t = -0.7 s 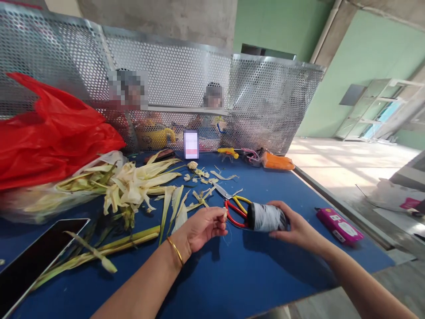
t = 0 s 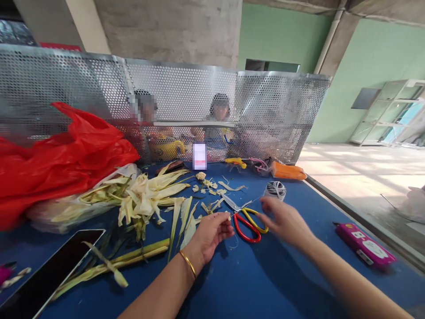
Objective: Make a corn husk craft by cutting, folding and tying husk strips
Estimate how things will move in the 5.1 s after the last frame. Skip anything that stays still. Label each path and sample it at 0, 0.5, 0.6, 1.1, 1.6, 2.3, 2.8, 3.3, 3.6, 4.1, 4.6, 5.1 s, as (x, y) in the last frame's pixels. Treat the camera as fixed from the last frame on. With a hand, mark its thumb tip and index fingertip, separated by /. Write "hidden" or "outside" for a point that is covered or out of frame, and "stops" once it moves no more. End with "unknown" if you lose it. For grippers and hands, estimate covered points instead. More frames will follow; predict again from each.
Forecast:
red and yellow scissors: (243, 219) (266, 237) (283, 239) (269, 231) (285, 237) (256, 233) (256, 219) (269, 220) stops
small husk knob with thread: (229, 216) (224, 217) (225, 217) (225, 218) (217, 205) (189, 191) (218, 210) (223, 215) (228, 217) (232, 214) (237, 208) (222, 197)
cross-shaped corn husk figure: (211, 208) (211, 208) (211, 208) (211, 208) (211, 208) (211, 208) (211, 208) (211, 208) (211, 208) (211, 208) (212, 205) (204, 199)
left hand: (231, 215)/(230, 220) (226, 215)/(225, 220) (227, 215)/(226, 220) (228, 217)/(227, 223) (218, 205)/(218, 210) (187, 190)/(186, 190) (220, 207)/(220, 215) (228, 210)/(226, 213) (232, 212)/(228, 216) (230, 211)/(228, 214) (212, 203)/(211, 209) (203, 200)/(204, 200)
right hand: (261, 210)/(261, 197) (275, 246)/(264, 227) (280, 242)/(273, 233) (258, 226)/(260, 230) (284, 243)/(277, 239) (257, 238)/(251, 231) (247, 214)/(242, 212) (255, 212)/(252, 217) (237, 213)/(235, 208) (236, 211)/(233, 218) (238, 206)/(240, 213) (222, 198)/(228, 204)

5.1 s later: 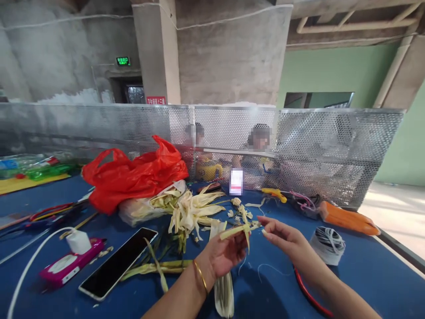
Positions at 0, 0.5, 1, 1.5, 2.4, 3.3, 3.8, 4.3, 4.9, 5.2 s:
small husk knob with thread: (264, 231) (259, 240) (257, 244) (259, 240) hidden hidden hidden hidden hidden hidden
cross-shaped corn husk figure: (244, 229) (252, 238) (252, 243) (254, 243) (257, 247) (258, 253) (262, 243) (261, 243) (255, 243) (256, 246)
left hand: (242, 229)/(244, 230) (251, 232)/(249, 240) (255, 235)/(253, 246) (259, 242)/(259, 246) (260, 242)/(260, 251) (261, 251)/(258, 261) (254, 235)/(259, 240) (264, 241)/(265, 241) (262, 244)/(260, 249) (262, 244)/(260, 249)
right hand: (264, 233)/(269, 241) (260, 241)/(264, 247) (260, 244)/(261, 249) (263, 237)/(262, 242) (260, 244)/(262, 250) (257, 245)/(264, 252) (263, 235)/(270, 244) (262, 237)/(267, 246) (265, 242)/(256, 246) (264, 244)/(260, 251)

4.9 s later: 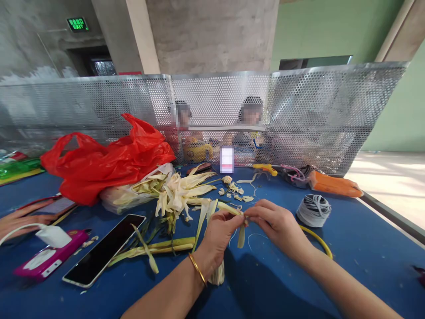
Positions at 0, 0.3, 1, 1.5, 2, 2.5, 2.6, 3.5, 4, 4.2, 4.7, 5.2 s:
left hand: (249, 217)/(248, 222) (250, 217)/(248, 222) (249, 217)/(248, 219) (250, 220)/(249, 222) (249, 223)/(249, 224) (250, 225)/(250, 225) (248, 223)/(249, 224) (246, 220)/(245, 223) (250, 225)/(252, 229) (248, 224)/(252, 229) (242, 214)/(241, 222) (251, 219)/(251, 221)
right hand: (252, 215)/(243, 219) (252, 217)/(248, 224) (252, 216)/(248, 221) (249, 221)/(246, 223) (251, 220)/(248, 223) (250, 220)/(242, 222) (251, 220)/(243, 220) (253, 220)/(243, 220) (253, 223)/(257, 231) (253, 221)/(262, 229) (271, 234)/(266, 238) (256, 221)/(261, 225)

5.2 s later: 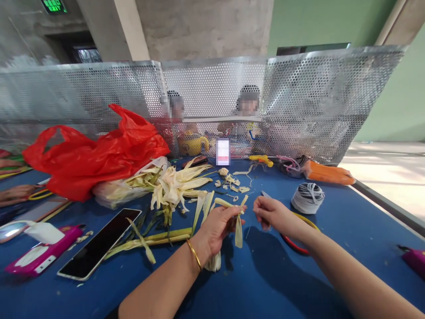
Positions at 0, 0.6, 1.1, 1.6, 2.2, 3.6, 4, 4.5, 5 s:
cross-shaped corn husk figure: (239, 212) (240, 214) (243, 219) (242, 210) (248, 222) (238, 204) (246, 221) (258, 240) (249, 247)
left hand: (246, 208)/(246, 210) (244, 212)/(244, 215) (252, 218)/(248, 224) (248, 210)/(248, 216) (254, 226)/(255, 232) (238, 207)/(238, 208) (244, 224)/(246, 228) (243, 238)/(247, 237) (243, 237)/(246, 240)
right hand: (251, 210)/(256, 214) (251, 215)/(250, 215) (252, 211)/(250, 217) (247, 212)/(252, 219) (252, 208)/(253, 214) (243, 212)/(248, 219) (253, 209)/(254, 216) (255, 222)/(254, 229) (257, 237)/(256, 246)

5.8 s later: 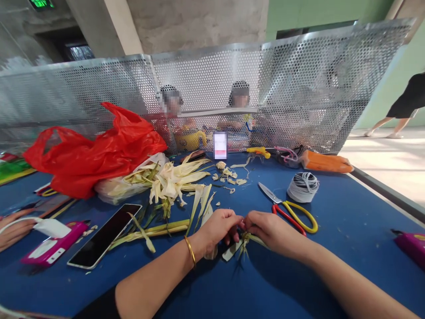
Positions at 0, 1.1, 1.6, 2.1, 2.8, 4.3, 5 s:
cross-shaped corn husk figure: (243, 238) (247, 239) (247, 238) (244, 236) (245, 240) (245, 232) (247, 228)
left hand: (245, 217)/(242, 228) (254, 228)/(246, 227) (250, 221)/(243, 223) (249, 226)/(243, 223) (252, 228)/(243, 225) (240, 218)/(244, 221) (242, 218)/(245, 221)
right hand: (249, 227)/(248, 234) (250, 226)/(246, 224) (253, 222)/(250, 226) (251, 229)/(253, 234) (249, 225)/(242, 213) (250, 218)/(249, 222) (248, 219)/(246, 223)

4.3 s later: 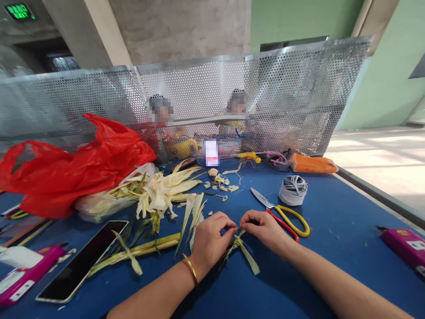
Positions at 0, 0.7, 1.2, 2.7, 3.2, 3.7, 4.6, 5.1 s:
cross-shaped corn husk figure: (238, 241) (240, 237) (237, 235) (232, 235) (232, 240) (234, 238) (239, 219) (239, 217)
left hand: (233, 227)/(237, 230) (234, 226)/(238, 229) (234, 225)/(236, 229) (231, 215)/(229, 223) (230, 221)/(231, 231) (226, 209)/(227, 210) (246, 231)/(244, 213) (234, 234)/(243, 212)
right hand: (243, 226)/(241, 230) (240, 227)/(239, 232) (243, 222)/(240, 229) (239, 225)/(242, 234) (236, 228)/(240, 238) (234, 224)/(238, 231) (244, 209)/(243, 215) (248, 207)/(247, 210)

